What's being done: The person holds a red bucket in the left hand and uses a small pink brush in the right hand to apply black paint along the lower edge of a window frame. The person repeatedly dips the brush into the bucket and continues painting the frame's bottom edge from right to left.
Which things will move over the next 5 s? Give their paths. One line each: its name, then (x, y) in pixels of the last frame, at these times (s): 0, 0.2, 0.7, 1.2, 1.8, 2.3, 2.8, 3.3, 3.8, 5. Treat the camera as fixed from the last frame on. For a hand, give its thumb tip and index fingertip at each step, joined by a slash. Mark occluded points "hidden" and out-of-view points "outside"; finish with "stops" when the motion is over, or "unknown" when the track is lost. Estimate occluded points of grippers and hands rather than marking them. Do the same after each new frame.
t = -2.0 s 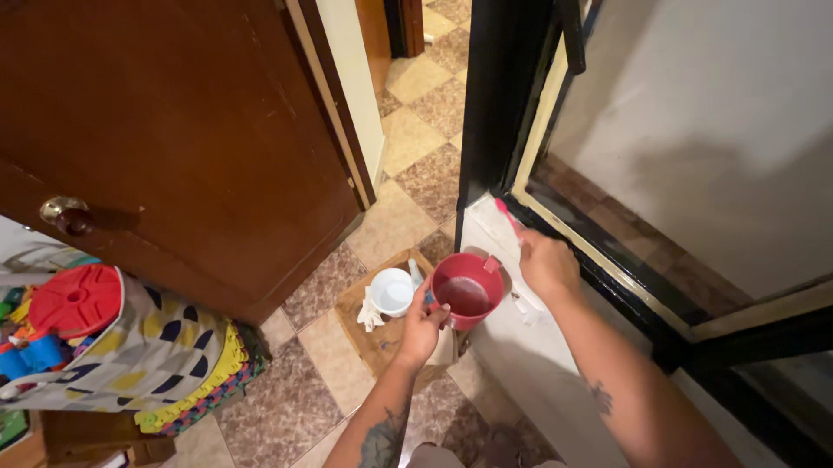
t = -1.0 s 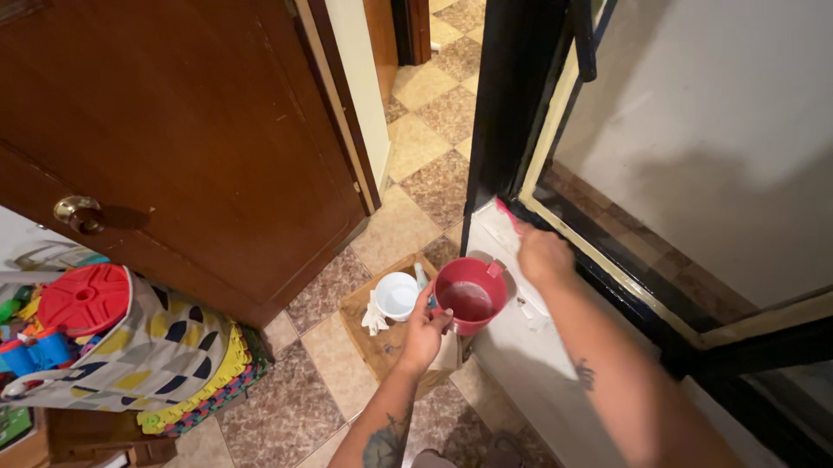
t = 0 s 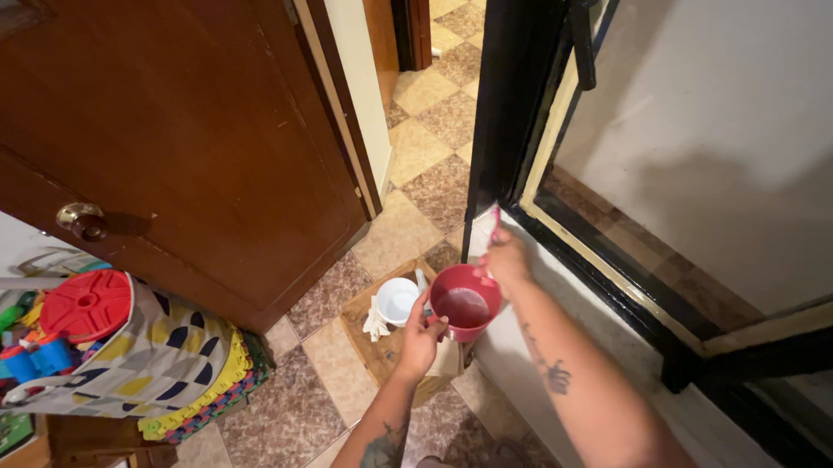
small red plastic bucket: (465, 300) (451, 301) (440, 297) (444, 294) (454, 295) (469, 295) (471, 293) (473, 291) (473, 290) (476, 299)
pink toothbrush: (496, 222) (479, 229) (484, 216) (481, 226) (498, 227) (510, 246) (537, 249) (532, 242) (525, 235) (564, 276)
left hand: (447, 318)/(432, 286) (434, 320)/(418, 288) (425, 318)/(409, 285) (433, 311)/(417, 276) (434, 316)/(418, 283) (450, 316)/(434, 282) (453, 312)/(437, 276) (456, 310)/(439, 276) (455, 310)/(439, 275) (456, 318)/(439, 281)
right hand: (494, 245)/(498, 226) (467, 247)/(476, 233) (467, 234)/(473, 218) (460, 248)/(468, 237) (476, 270)/(493, 238) (532, 282)/(521, 254) (563, 278)/(546, 259) (557, 273)/(541, 252) (545, 260)/(534, 246) (586, 297)/(571, 290)

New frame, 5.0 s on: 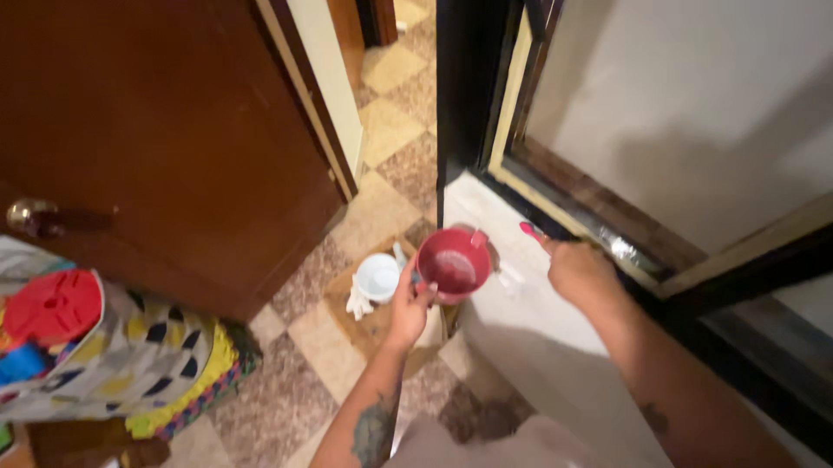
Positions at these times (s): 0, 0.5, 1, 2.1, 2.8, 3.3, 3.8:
pink toothbrush: (535, 234) (466, 269) (535, 224) (508, 209) (529, 224) (518, 214) (509, 209)
right hand: (557, 252)/(543, 248) (494, 271)/(495, 285) (555, 250)/(540, 236) (532, 231)/(520, 221) (560, 254)/(544, 239) (544, 241)/(529, 227) (530, 231)/(521, 223)

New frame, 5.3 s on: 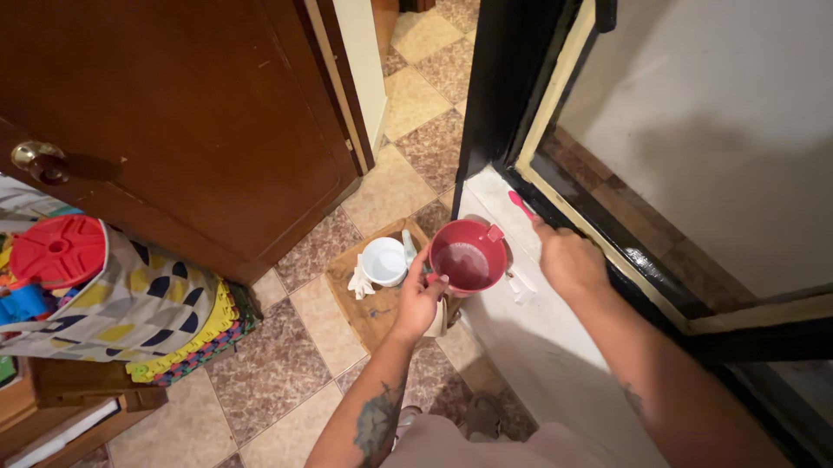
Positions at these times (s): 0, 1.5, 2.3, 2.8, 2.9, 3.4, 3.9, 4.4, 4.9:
pink toothbrush: (525, 208) (527, 223) (514, 220) (507, 216) (516, 229) (496, 204) (510, 221) (531, 245) (524, 233)
right hand: (541, 235)/(539, 225) (555, 254)/(539, 239) (543, 247)/(524, 234) (539, 244)/(520, 230) (550, 260)/(530, 246) (523, 230)/(506, 217) (541, 252)/(523, 236) (553, 278)/(538, 258) (540, 268)/(530, 247)

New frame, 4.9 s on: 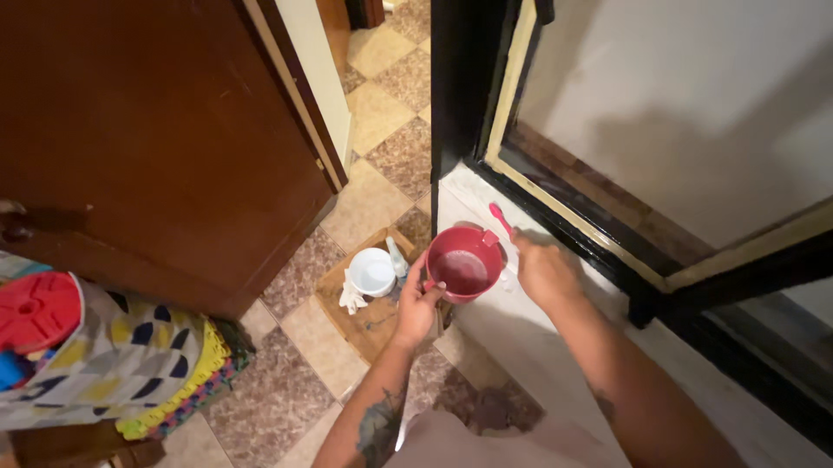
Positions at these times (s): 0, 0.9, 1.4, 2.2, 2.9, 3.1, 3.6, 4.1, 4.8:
small red plastic bucket: (463, 263) (483, 279) (482, 278) (481, 274) (480, 277) (481, 278) (480, 276) (481, 276) (481, 284)
pink toothbrush: (504, 222) (551, 260) (535, 247) (523, 230) (519, 229) (545, 248) (551, 239) (541, 229) (531, 246)
left hand: (447, 283)/(427, 246) (458, 297)/(446, 261) (460, 296)/(443, 260) (463, 298)/(441, 262) (463, 300)/(441, 261) (461, 299)/(441, 261) (461, 299)/(440, 262) (463, 298)/(442, 259) (464, 304)/(444, 266)
right hand: (525, 253)/(511, 234) (570, 284)/(563, 273) (563, 269)/(539, 262) (549, 246)/(530, 244) (548, 247)/(525, 244) (583, 272)/(557, 265) (576, 261)/(549, 252) (575, 250)/(551, 242) (558, 277)/(539, 262)

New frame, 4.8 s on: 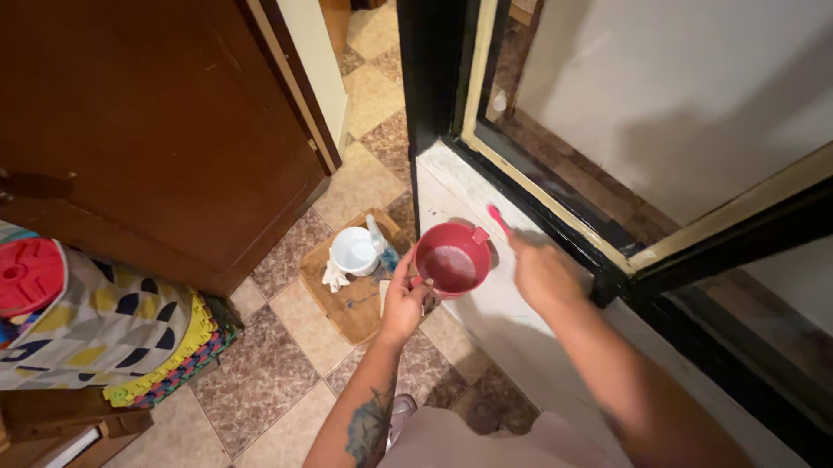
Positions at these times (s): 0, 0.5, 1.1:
small red plastic bucket: (452, 260) (453, 263) (458, 275)
pink toothbrush: (501, 224) (515, 227) (596, 304)
right hand: (525, 255)/(508, 240) (536, 264)/(522, 242) (605, 352)/(605, 320)

